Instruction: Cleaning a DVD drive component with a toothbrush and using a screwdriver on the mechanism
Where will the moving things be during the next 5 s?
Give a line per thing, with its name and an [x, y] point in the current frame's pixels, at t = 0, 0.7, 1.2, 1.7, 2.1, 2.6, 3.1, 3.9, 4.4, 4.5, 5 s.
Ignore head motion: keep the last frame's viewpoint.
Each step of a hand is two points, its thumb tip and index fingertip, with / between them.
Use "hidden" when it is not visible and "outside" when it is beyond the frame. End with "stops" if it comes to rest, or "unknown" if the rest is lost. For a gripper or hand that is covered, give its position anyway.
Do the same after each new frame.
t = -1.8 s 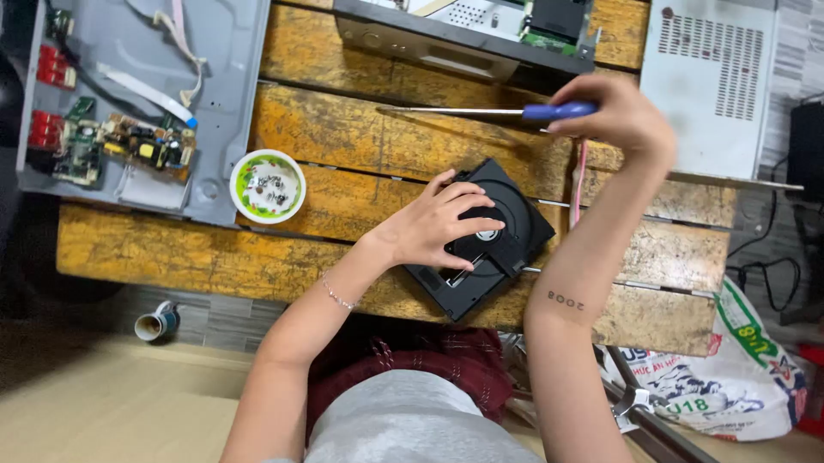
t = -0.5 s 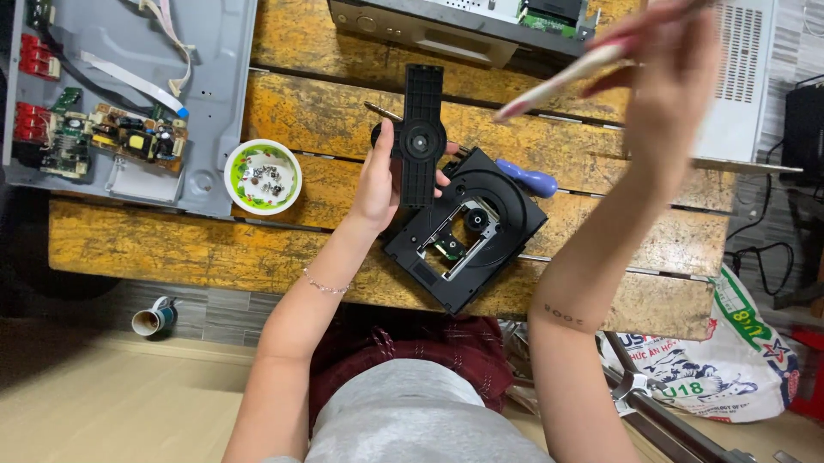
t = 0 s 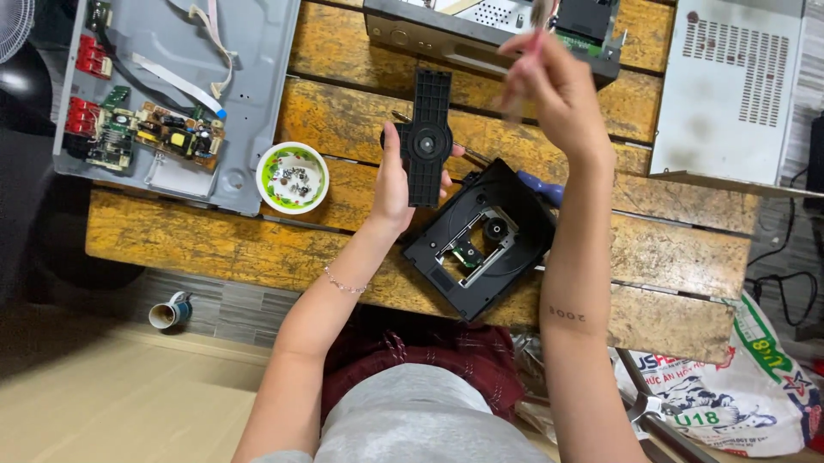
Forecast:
pink and white toothbrush: [532, 49] [635, 37] [606, 72] [639, 106] [669, 146] [562, 152] [571, 107] [582, 94] [572, 98] [616, 71] [542, 115]
black plastic disc clamp bracket: [427, 143] [522, 47] [494, 68] [487, 143] [451, 156] [441, 141] [435, 121] [430, 102] [434, 117] [436, 113] [437, 108]
left hand: [388, 125]/[453, 136] outside/[554, 73] outside/[513, 114] [463, 81]/[538, 76] [457, 139]/[513, 42] [438, 134]/[507, 24] [436, 110]/outside [421, 84]/outside [431, 102]/[478, 6] [430, 99]/outside [430, 96]/outside
right hand: [525, 56]/[501, 56] [616, 66]/[608, 36] [575, 138]/[557, 105] [616, 148]/[624, 88] [647, 204]/[641, 178] [570, 191]/[549, 137] [576, 157]/[571, 97] [589, 139]/[581, 77] [586, 139]/[563, 82] [613, 119]/[615, 56] [561, 150]/[529, 105]

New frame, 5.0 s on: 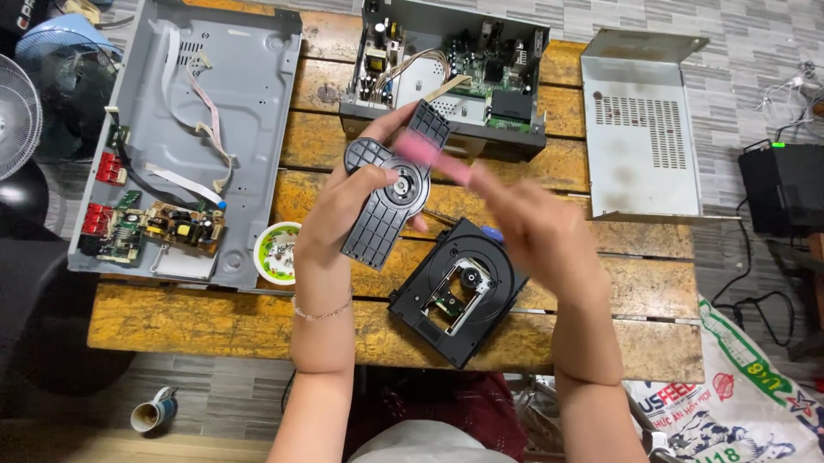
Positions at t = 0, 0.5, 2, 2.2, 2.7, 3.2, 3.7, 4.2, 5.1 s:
pink and white toothbrush: [479, 183] [487, 178] [457, 217] [473, 181] [484, 179] [483, 181] [462, 217] [467, 194] [444, 225]
black plastic disc clamp bracket: [400, 185] [417, 184] [401, 153] [401, 152] [399, 154] [419, 160] [400, 157] [390, 155] [383, 151]
left hand: [394, 178]/[414, 112] [430, 206]/[436, 116] [337, 107]/[411, 94] [350, 116]/[410, 96] [345, 118]/[403, 96] [371, 128]/[434, 114] [343, 119]/[409, 99] [339, 121]/[395, 93] [337, 114]/[383, 90]
right hand: [503, 206]/[470, 176] [500, 201]/[473, 173] [497, 236]/[453, 209] [505, 199]/[472, 173] [504, 203]/[484, 168] [509, 205]/[478, 173] [497, 229]/[454, 209] [483, 215]/[469, 187] [465, 241]/[440, 215]

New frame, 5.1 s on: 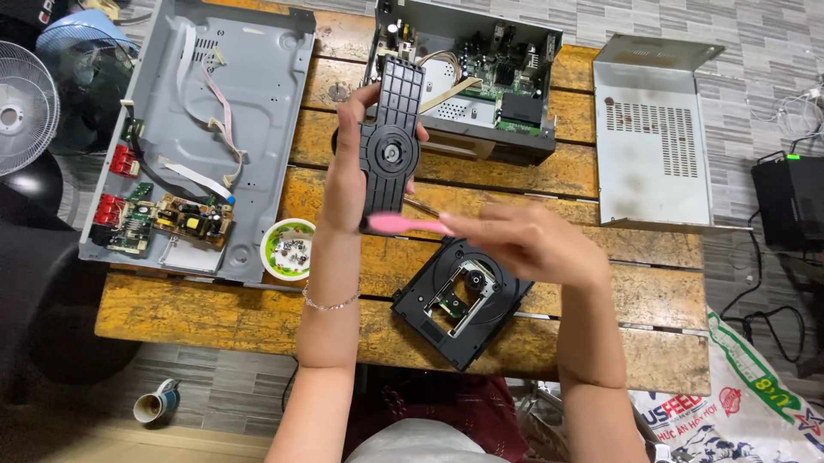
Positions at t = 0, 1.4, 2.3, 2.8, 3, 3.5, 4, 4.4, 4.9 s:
pink and white toothbrush: [451, 228] [456, 227] [460, 220] [460, 222] [469, 207] [472, 208] [470, 211] [477, 200] [513, 163]
black plastic disc clamp bracket: [391, 152] [397, 156] [395, 158] [401, 161] [398, 161] [409, 164] [411, 166] [423, 170] [422, 175]
left hand: [347, 114]/[394, 92] [351, 117]/[401, 95] [345, 120]/[400, 94] [357, 117]/[412, 102] [351, 116]/[412, 101] [364, 120]/[429, 105] [367, 116]/[433, 108] [386, 118]/[455, 134] [383, 129]/[448, 135]
right hand: [471, 244]/[446, 217] [481, 240]/[452, 215] [485, 228]/[462, 215] [494, 236]/[446, 217] [495, 223]/[463, 199] [495, 222]/[467, 200] [497, 228]/[461, 203] [505, 222]/[469, 189] [533, 197]/[512, 157]

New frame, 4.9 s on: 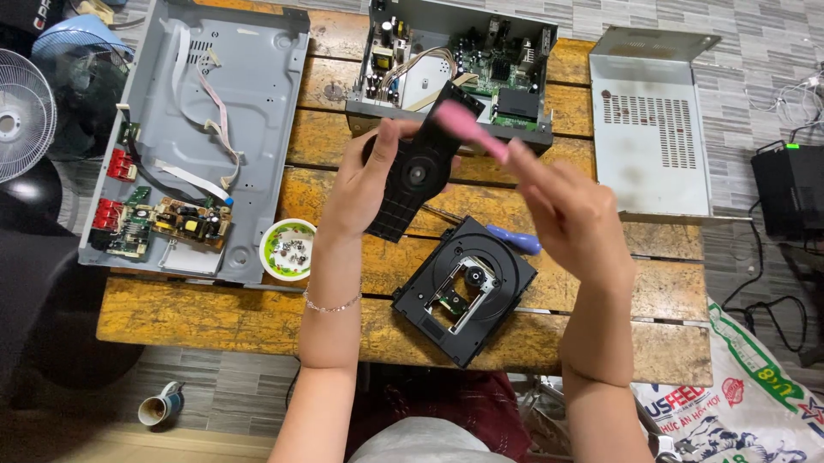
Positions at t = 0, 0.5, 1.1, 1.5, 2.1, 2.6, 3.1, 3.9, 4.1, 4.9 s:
pink and white toothbrush: [510, 157] [526, 142] [516, 159] [508, 176] [500, 179] [503, 157] [494, 163] [510, 175] [511, 191] [517, 171]
black plastic disc clamp bracket: [418, 171] [409, 167] [405, 169] [419, 176] [439, 181] [445, 170] [472, 171] [485, 189] [467, 177] [470, 179]
left hand: [378, 125]/[443, 130] [376, 123]/[433, 106] [412, 137]/[442, 115] [438, 160]/[440, 138] [443, 177]/[459, 132] [452, 169]/[457, 125] [474, 176]/[467, 132] [492, 191]/[489, 138] [465, 175]/[461, 123] [476, 176]/[472, 141]
right hand: [530, 191]/[509, 151] [535, 173]/[529, 128] [529, 187]/[517, 148] [528, 200]/[508, 167] [527, 201]/[497, 170] [519, 200]/[505, 148] [508, 212]/[495, 158] [527, 216]/[512, 164] [525, 226]/[502, 177] [534, 211]/[525, 164]

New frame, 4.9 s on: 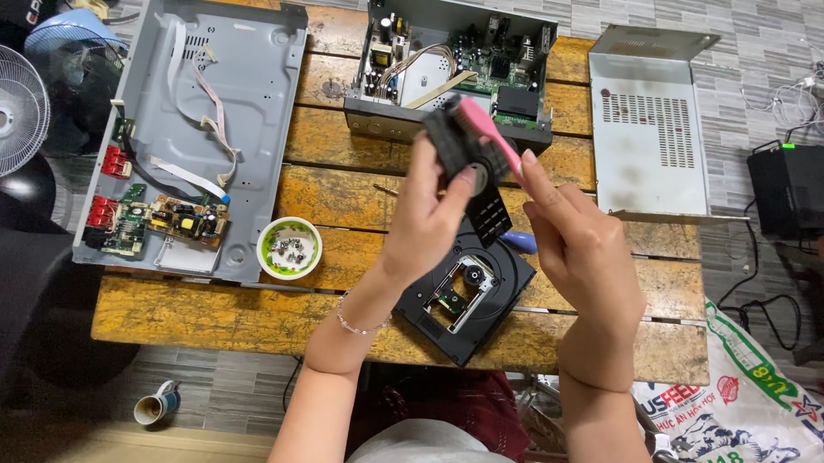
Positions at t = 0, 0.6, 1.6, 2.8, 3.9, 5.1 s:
pink and white toothbrush: [519, 168] [525, 180] [507, 166] [501, 224] [505, 263] [460, 303]
black plastic disc clamp bracket: [471, 176] [440, 157] [436, 154] [425, 172] [435, 183] [417, 276]
left hand: [477, 173]/[474, 138] [434, 152]/[413, 100] [425, 148]/[402, 106] [425, 155]/[419, 111] [435, 167]/[405, 104] [388, 253]/[405, 224]
right hand: [535, 209]/[527, 161] [543, 212]/[532, 170] [520, 202]/[514, 157] [530, 248]/[502, 215] [537, 277]/[500, 252] [490, 335]/[466, 299]

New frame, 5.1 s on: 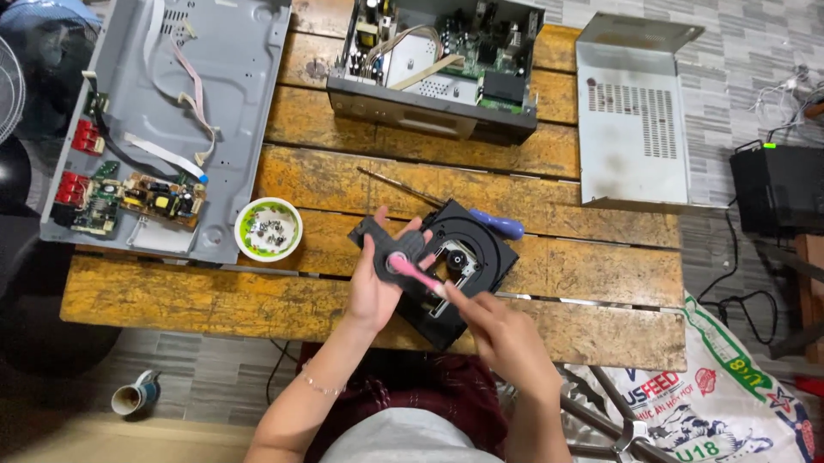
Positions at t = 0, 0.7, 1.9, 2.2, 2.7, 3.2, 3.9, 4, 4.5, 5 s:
pink and white toothbrush: [442, 289] [453, 268] [459, 277] [456, 289] [461, 289] [480, 280] [443, 295] [448, 280] [438, 287] [452, 263]
black plastic disc clamp bracket: [398, 261] [392, 255] [383, 254] [378, 254] [379, 254] [379, 255] [379, 254] [380, 255] [385, 256] [388, 257]
left hand: [368, 237]/[387, 208] [365, 231]/[390, 214] [358, 234]/[371, 213] [351, 238]/[364, 223] [353, 238]/[363, 221] [353, 238]/[364, 221] [352, 238]/[365, 220] [351, 238]/[364, 222] [358, 235]/[373, 220] [363, 235]/[379, 220]
right hand: [471, 321]/[448, 285] [468, 299]/[461, 264] [480, 301]/[465, 276] [482, 312]/[466, 287] [487, 312]/[471, 284] [498, 310]/[487, 277] [470, 317]/[449, 292] [470, 305]/[453, 286] [461, 310]/[447, 291] [469, 293]/[457, 272]

